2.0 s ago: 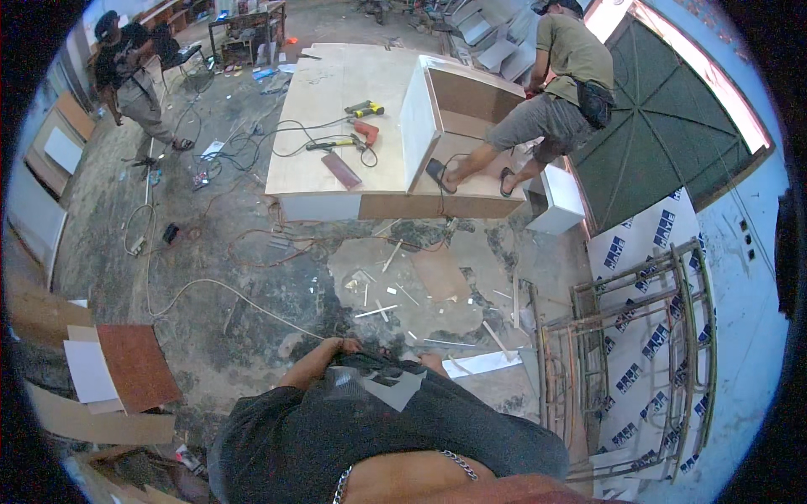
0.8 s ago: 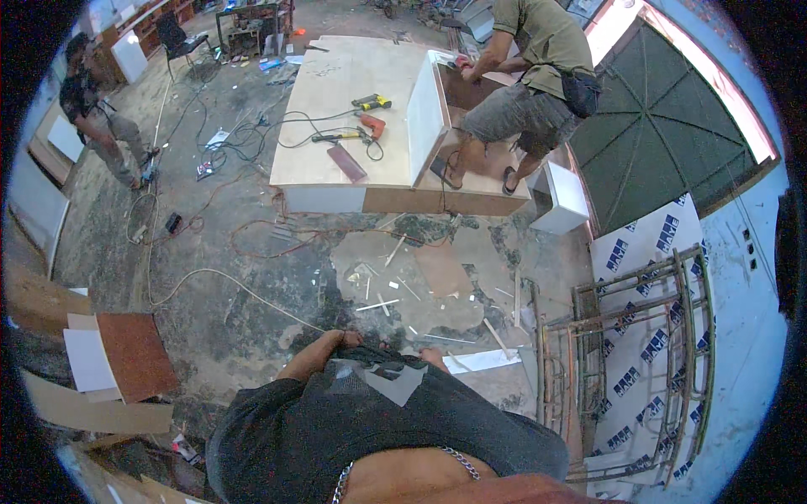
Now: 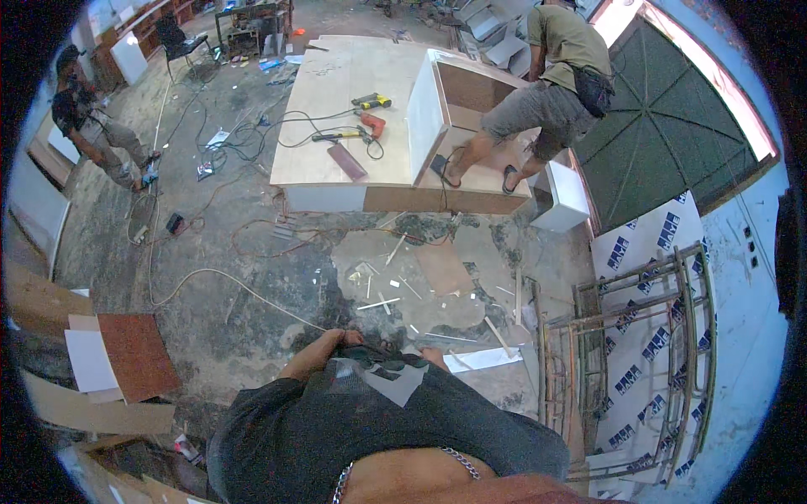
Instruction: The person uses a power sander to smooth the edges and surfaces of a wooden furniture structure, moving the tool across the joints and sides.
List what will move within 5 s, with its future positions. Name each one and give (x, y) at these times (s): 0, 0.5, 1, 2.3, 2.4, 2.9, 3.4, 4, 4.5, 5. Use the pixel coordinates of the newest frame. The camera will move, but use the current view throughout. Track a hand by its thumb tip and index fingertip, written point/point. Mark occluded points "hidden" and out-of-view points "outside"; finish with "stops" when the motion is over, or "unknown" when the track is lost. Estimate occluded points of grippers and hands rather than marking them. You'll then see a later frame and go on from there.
left hand: (364, 350)/(368, 351) (365, 349)/(368, 350) (364, 349)/(367, 349) (365, 351)/(367, 350) (365, 351)/(367, 350) (364, 352)/(366, 350) (365, 349)/(366, 346) (361, 351)/(362, 347) (399, 317)/(388, 297) (450, 302)/(434, 289)
right hand: (415, 352)/(416, 350) (418, 351)/(417, 350) (415, 354)/(417, 350) (417, 352)/(415, 351) (417, 353)/(415, 351) (418, 351)/(414, 349) (420, 349)/(419, 349) (417, 350)/(416, 348) (542, 294)/(540, 291) (610, 198)/(602, 193)

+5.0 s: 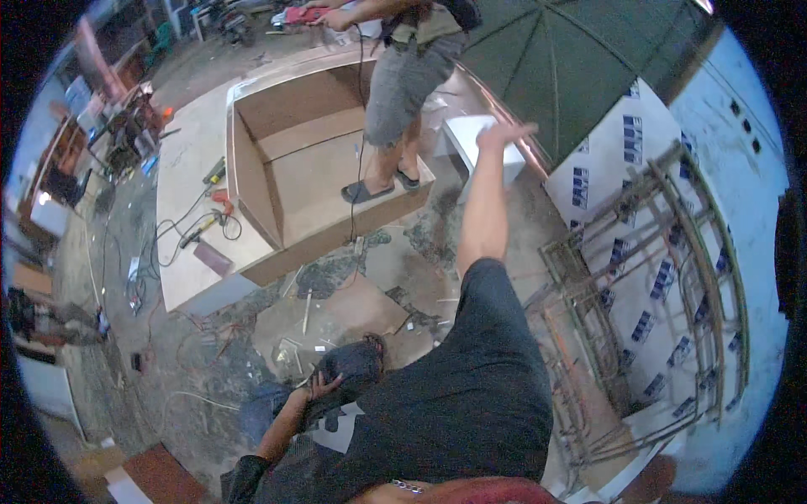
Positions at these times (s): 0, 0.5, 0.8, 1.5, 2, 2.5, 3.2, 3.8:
red angle grinder with sanding disc: (304, 15) (304, 15) (304, 15) (304, 15) (304, 15) (350, 221) (416, 244) (441, 309)
left hand: (344, 384)/(329, 370) (362, 362)/(351, 352) (364, 367)/(355, 357) (369, 422)/(367, 412) (368, 411)/(358, 410) (371, 398)/(362, 400) (327, 378)/(331, 385) (325, 265)/(325, 272)
right hand: (516, 155)/(504, 148) (424, 301)/(418, 306) (410, 319)/(412, 319) (408, 394)/(408, 393) (414, 324)/(411, 327) (346, 247)/(368, 205) (411, 266)/(425, 240) (417, 340)/(432, 333)

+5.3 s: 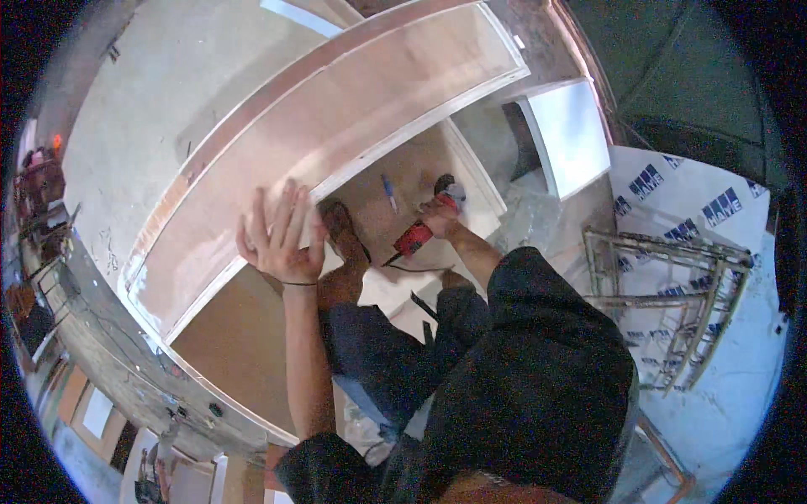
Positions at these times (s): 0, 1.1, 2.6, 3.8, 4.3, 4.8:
left hand: (313, 211)/(302, 188) (379, 167)/(315, 131) (299, 205)/(233, 196) (214, 278)/(165, 291) (302, 204)/(244, 181) (413, 141)/(382, 96)
right hand: (427, 224)/(423, 214) (562, 256)/(563, 254) (547, 260)/(543, 259) (528, 250)/(528, 247) (531, 272)/(529, 271) (535, 290)/(533, 286)

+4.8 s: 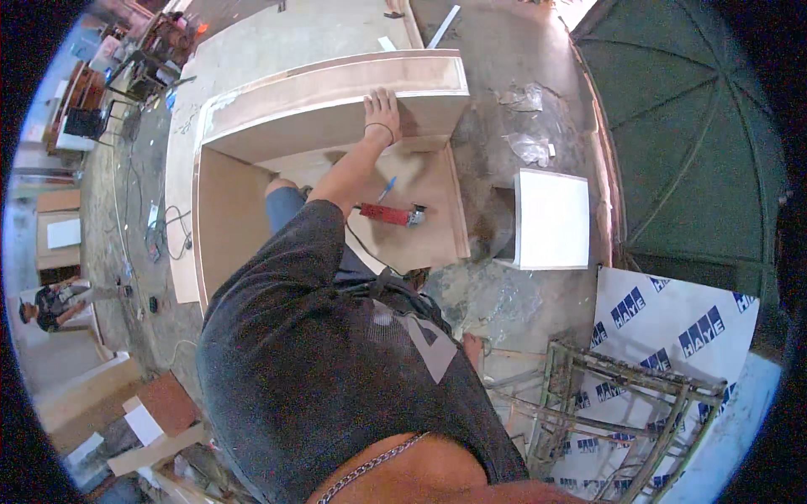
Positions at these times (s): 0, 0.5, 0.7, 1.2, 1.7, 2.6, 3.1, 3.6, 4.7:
red angle grinder with sanding disc: (391, 215) (391, 215) (391, 215) (406, 224) (371, 178) (341, 49) (291, 156) (398, 139) (413, 114)
left hand: (399, 128)/(390, 91) (401, 196)/(406, 167) (383, 225)/(387, 205) (398, 242)/(397, 221) (320, 219)/(328, 183) (283, 91)/(274, 105) (308, 196)/(301, 206) (394, 185)/(381, 192) (415, 158)/(396, 149)
right hand: (463, 333)/(464, 333) (460, 335)/(462, 335) (454, 331)/(455, 330) (421, 246)/(422, 249) (421, 138)/(405, 140) (375, 12)/(360, 22) (262, 157)/(308, 129) (358, 137)/(400, 127) (386, 102)/(436, 96)

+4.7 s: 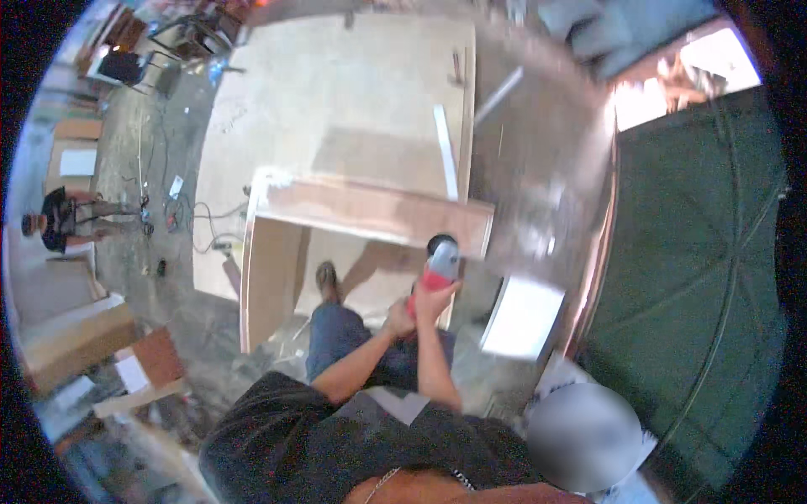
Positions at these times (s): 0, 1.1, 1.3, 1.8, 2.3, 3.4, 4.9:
red angle grinder with sanding disc: (436, 277) (327, 268) (335, 265) (347, 261) (394, 270) (393, 276) (416, 283)
left hand: (426, 315)/(416, 294) (323, 297)/(321, 287) (333, 297)/(328, 287) (349, 295)/(342, 284) (396, 306)/(390, 290) (387, 308)/(381, 294) (425, 318)/(415, 304)
right hand: (419, 277)/(457, 276) (309, 268)/(339, 265) (317, 265)/(350, 261) (330, 263)/(359, 260) (380, 272)/(408, 273) (369, 271)/(400, 269) (408, 284)/(434, 277)

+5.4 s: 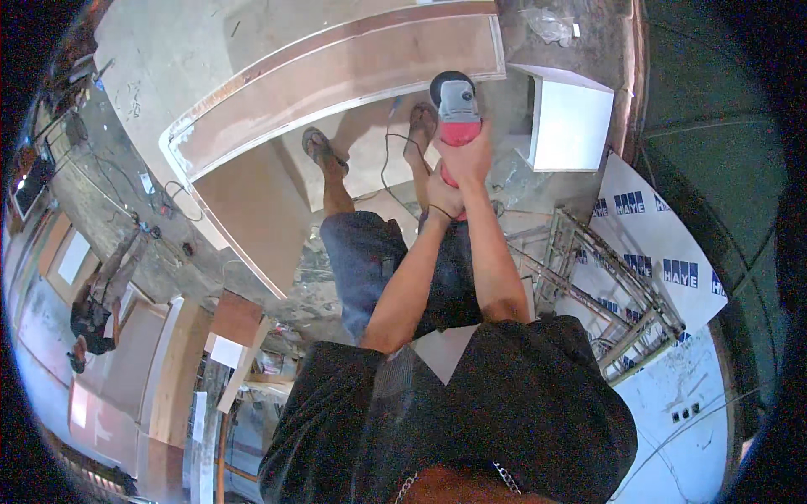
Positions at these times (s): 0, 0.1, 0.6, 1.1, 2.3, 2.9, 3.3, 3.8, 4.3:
red angle grinder with sanding disc: (459, 129) (459, 126) (500, 123) (380, 152) (257, 177) (253, 179) (273, 168) (308, 161) (369, 141)
left hand: (481, 175)/(454, 151) (485, 173)/(457, 148) (506, 171)/(486, 152) (408, 200)/(389, 182) (280, 210)/(278, 199) (280, 210)/(274, 192) (300, 201)/(293, 184) (335, 194)/(324, 181) (397, 180)/(375, 159)
right hand: (436, 137)/(477, 116) (439, 135)/(480, 114) (481, 123)/(518, 117) (359, 170)/(391, 141) (244, 193)/(260, 160) (241, 195)/(261, 165) (257, 185)/(288, 146) (292, 177)/(324, 142) (348, 154)/(386, 129)

